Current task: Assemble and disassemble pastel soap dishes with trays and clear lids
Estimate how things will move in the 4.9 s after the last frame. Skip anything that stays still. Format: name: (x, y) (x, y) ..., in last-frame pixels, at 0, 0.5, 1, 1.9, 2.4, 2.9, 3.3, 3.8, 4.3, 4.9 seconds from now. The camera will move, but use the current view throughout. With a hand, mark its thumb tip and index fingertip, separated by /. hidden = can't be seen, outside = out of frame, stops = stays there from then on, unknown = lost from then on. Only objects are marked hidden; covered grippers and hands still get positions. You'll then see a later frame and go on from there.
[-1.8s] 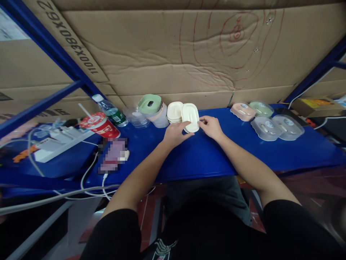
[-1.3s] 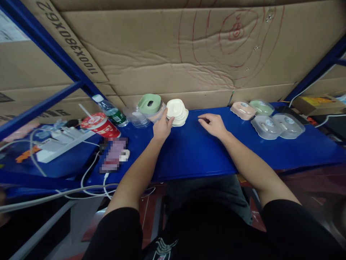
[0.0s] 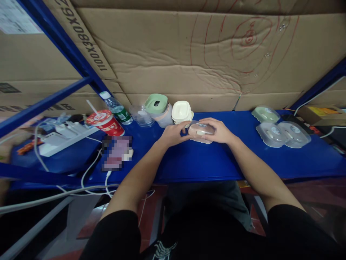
pink soap dish: (201, 135) (201, 134) (201, 134) (196, 134) (196, 132) (187, 122) (199, 118) (155, 97) (157, 100) (157, 100)
clear plastic lid: (201, 129) (123, 93) (130, 101) (141, 112) stops
cream soap tray: hidden hidden hidden hidden (196, 142) (196, 142) (196, 142) (196, 142) (195, 139) (203, 127)
left hand: (190, 135)/(190, 123) (125, 108)/(122, 103) unknown
right hand: (200, 139)/(196, 124) (205, 127)/(201, 116) (203, 129)/(198, 121) (196, 142)/(192, 126) (197, 141)/(194, 125) (197, 147)/(193, 126) (214, 115)/(206, 123) (197, 132)/(196, 123) (198, 148)/(192, 134) (207, 130)/(205, 109)

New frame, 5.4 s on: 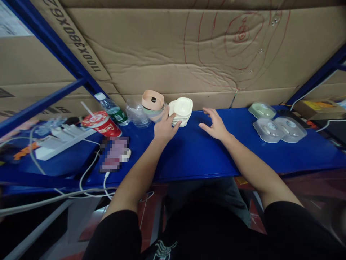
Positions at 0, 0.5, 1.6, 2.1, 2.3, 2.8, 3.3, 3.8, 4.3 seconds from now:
cream soap tray: (182, 108) (193, 115) (197, 120) (176, 109) stops
grey soap dish: (268, 131) (268, 131) (268, 131) (268, 131) (268, 131) (256, 129) (206, 127) (197, 132) (204, 130)
clear plastic lid: (269, 128) (269, 128) (269, 128) (269, 128) (269, 128) (256, 125) (207, 123) (194, 129) (120, 91)
left hand: (180, 122)/(176, 114) (180, 124)/(177, 117) (189, 132)/(191, 130) (177, 121)/(174, 110) (180, 124)/(177, 113) (188, 135)/(189, 127) (188, 134)/(188, 123) (183, 127)/(183, 124) (123, 105)/(122, 106)
right hand: (199, 125)/(201, 107) (194, 127)/(197, 114) (208, 113)/(209, 111) (203, 116)/(204, 115) (213, 111)/(216, 108) (219, 116)/(228, 111) (206, 133)/(208, 116) (199, 138)/(193, 124) (204, 121)/(201, 111)

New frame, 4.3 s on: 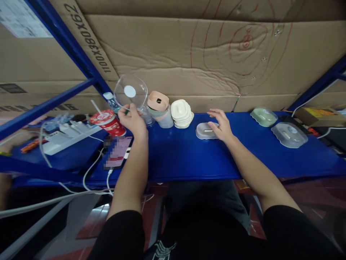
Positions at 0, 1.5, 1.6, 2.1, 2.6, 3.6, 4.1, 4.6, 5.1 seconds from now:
grey soap dish: (207, 131) (198, 132) (198, 132) (169, 98) (160, 98) stops
clear plastic lid: (131, 92) (141, 112) stops
cream soap tray: hidden (200, 140) (200, 140) (200, 140) (198, 137) (184, 108) (182, 109) stops
green soap dish: (264, 118) (264, 118) (264, 118) (264, 118) (264, 118) (264, 118) (264, 118) (252, 114) (200, 136)
clear plastic lid: (264, 115) (264, 115) (264, 115) (264, 115) (264, 115) (264, 115) (264, 115) (253, 111) (200, 131)
left hand: (131, 105)/(130, 106) (194, 146)/(193, 122) (194, 143)/(193, 122) (174, 114)/(157, 98) (188, 127)/(186, 122) (192, 123)/(187, 109) (188, 123)/(186, 115) (194, 134)/(193, 128) (193, 142)/(192, 124)
right hand: (208, 123)/(205, 113) (199, 141)/(197, 123) (199, 140)/(197, 123) (200, 135)/(200, 115) (202, 149)/(197, 128) (203, 127)/(207, 105) (212, 121)/(217, 106) (241, 121)/(250, 117) (201, 139)/(197, 128)

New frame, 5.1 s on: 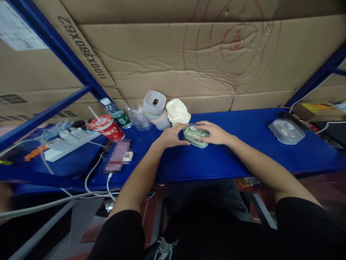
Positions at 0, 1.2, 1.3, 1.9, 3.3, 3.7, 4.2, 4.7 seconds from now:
green soap dish: (196, 136) (191, 126) (189, 127) (204, 128) (200, 138) stops
clear plastic lid: (196, 132) (162, 145) stops
cream soap tray: hidden hidden hidden (193, 138) (184, 148) stops
grey soap dish: (287, 132) (287, 132) (287, 132) (287, 132) (296, 136) (227, 127) stops
clear plastic lid: (288, 129) (288, 129) (288, 129) (288, 129) (296, 132) (228, 123) (225, 115) (182, 135)
left hand: (190, 143)/(189, 125) (188, 126)/(186, 129) (188, 125)/(186, 130) (187, 132)/(185, 136) (192, 142)/(191, 137) (189, 139)/(188, 135) (189, 137)/(188, 127) (176, 122)/(177, 122)
right hand: (198, 140)/(194, 129) (198, 139)/(194, 123) (197, 139)/(193, 124) (214, 116)/(208, 125) (260, 118)/(275, 115) (224, 128)/(228, 115) (221, 125)/(223, 108) (202, 132)/(196, 124)

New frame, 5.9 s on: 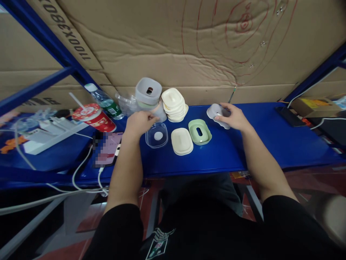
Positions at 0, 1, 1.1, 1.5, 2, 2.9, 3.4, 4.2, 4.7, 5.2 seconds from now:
grey soap dish: (218, 116) (212, 113) (214, 113) (202, 125) (198, 129) (200, 129) (200, 129) (192, 131) (187, 136) (189, 132)
cream soap tray: hidden (186, 116) (184, 118) (185, 130) (180, 135) (182, 136) (180, 133) (174, 128) (184, 116) (214, 107)
left hand: (159, 119)/(156, 122) (184, 131)/(181, 133) (183, 131)/(179, 133) (188, 137)/(183, 141) (192, 140)/(185, 137) (186, 151)/(189, 135) (181, 145)/(179, 138) (171, 134)/(173, 130) (180, 123)/(170, 122) (202, 149)/(201, 134)
right hand: (213, 119)/(218, 104) (199, 128)/(216, 93) (201, 127)/(219, 92) (197, 137)/(201, 112) (200, 142)/(202, 135) (202, 122)/(203, 115) (203, 120)/(206, 120) (197, 126)/(194, 123) (198, 128)/(196, 119) (222, 104)/(221, 113)

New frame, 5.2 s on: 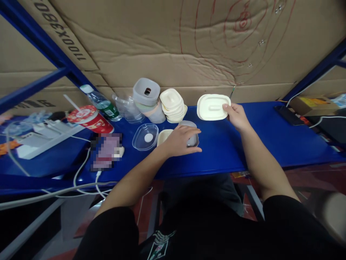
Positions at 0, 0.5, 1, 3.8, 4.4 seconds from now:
grey soap dish: (189, 133) (181, 131) (195, 123) (208, 131) (208, 131)
clear plastic lid: (145, 137) (145, 137) (145, 137) hidden (212, 110)
cream soap tray: (214, 107) (207, 131) (208, 133) hidden hidden
left hand: (202, 150)/(200, 135) (189, 145)/(185, 146) (182, 119)/(179, 123) unknown
right hand: (221, 104)/(221, 114) (212, 127)/(222, 131) (208, 123)/(206, 114) (212, 116)/(218, 120) (220, 102)/(217, 114)

